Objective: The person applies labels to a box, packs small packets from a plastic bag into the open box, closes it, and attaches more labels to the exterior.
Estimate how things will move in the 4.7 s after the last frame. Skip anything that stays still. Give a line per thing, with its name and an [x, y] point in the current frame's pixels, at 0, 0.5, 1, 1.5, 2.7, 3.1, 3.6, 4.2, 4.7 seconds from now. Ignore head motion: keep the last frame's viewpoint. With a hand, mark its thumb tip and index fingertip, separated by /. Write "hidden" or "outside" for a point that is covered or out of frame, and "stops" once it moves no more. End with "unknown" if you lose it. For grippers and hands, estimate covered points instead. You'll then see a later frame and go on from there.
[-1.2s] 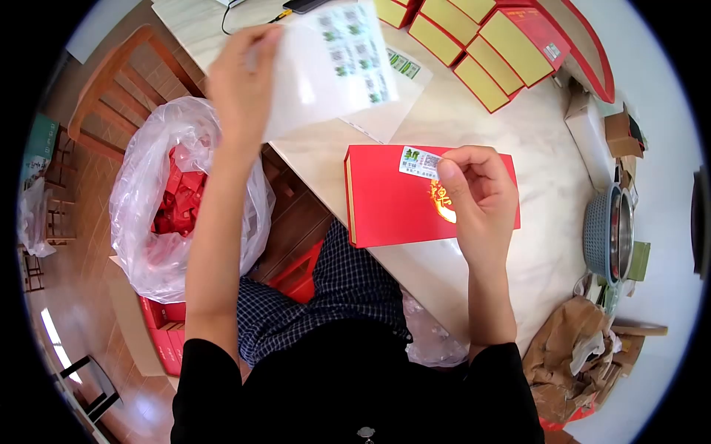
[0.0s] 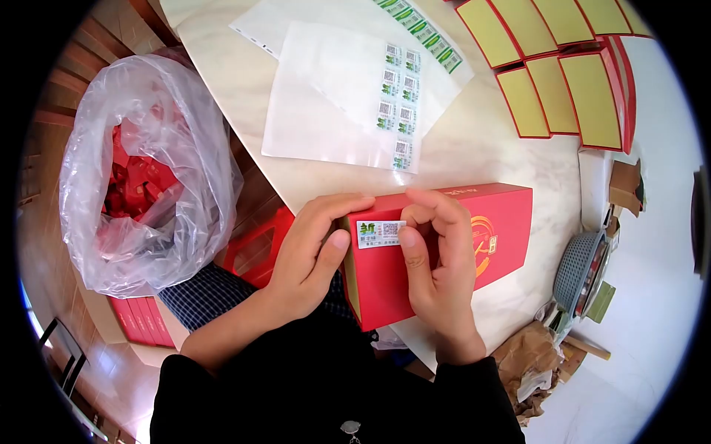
red gift box: [444, 253] [445, 251] [445, 252] [447, 252] [446, 268] [444, 267] [561, 333] [468, 265] [468, 265]
left hand: [345, 232]/[364, 201] [345, 230]/[365, 201] [364, 246]/[368, 202] [365, 244]/[368, 204] [393, 207]/[392, 203] [342, 238]/[360, 211] [295, 269]/[316, 243] [362, 157]/[380, 123] [426, 119]/[436, 82]
right hand: [397, 234]/[406, 193] [396, 233]/[406, 189] [401, 229]/[406, 189] [393, 233]/[403, 185] [422, 223]/[432, 186] [355, 311]/[389, 301] [593, 352]/[608, 328] [566, 231]/[575, 215] [445, 80]/[453, 63]

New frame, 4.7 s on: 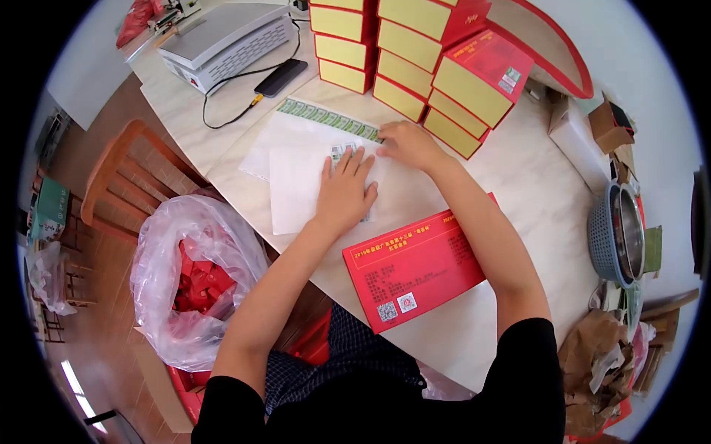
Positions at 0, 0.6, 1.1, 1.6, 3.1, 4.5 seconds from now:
green and white label: hidden [392, 115] [361, 182] [412, 290] [428, 293] hidden
right hand: [379, 153]/[380, 138] [402, 110]/[405, 111] [368, 197]/[369, 191] [416, 283]/[417, 274] [426, 288]/[429, 284] [422, 318]/[429, 286]

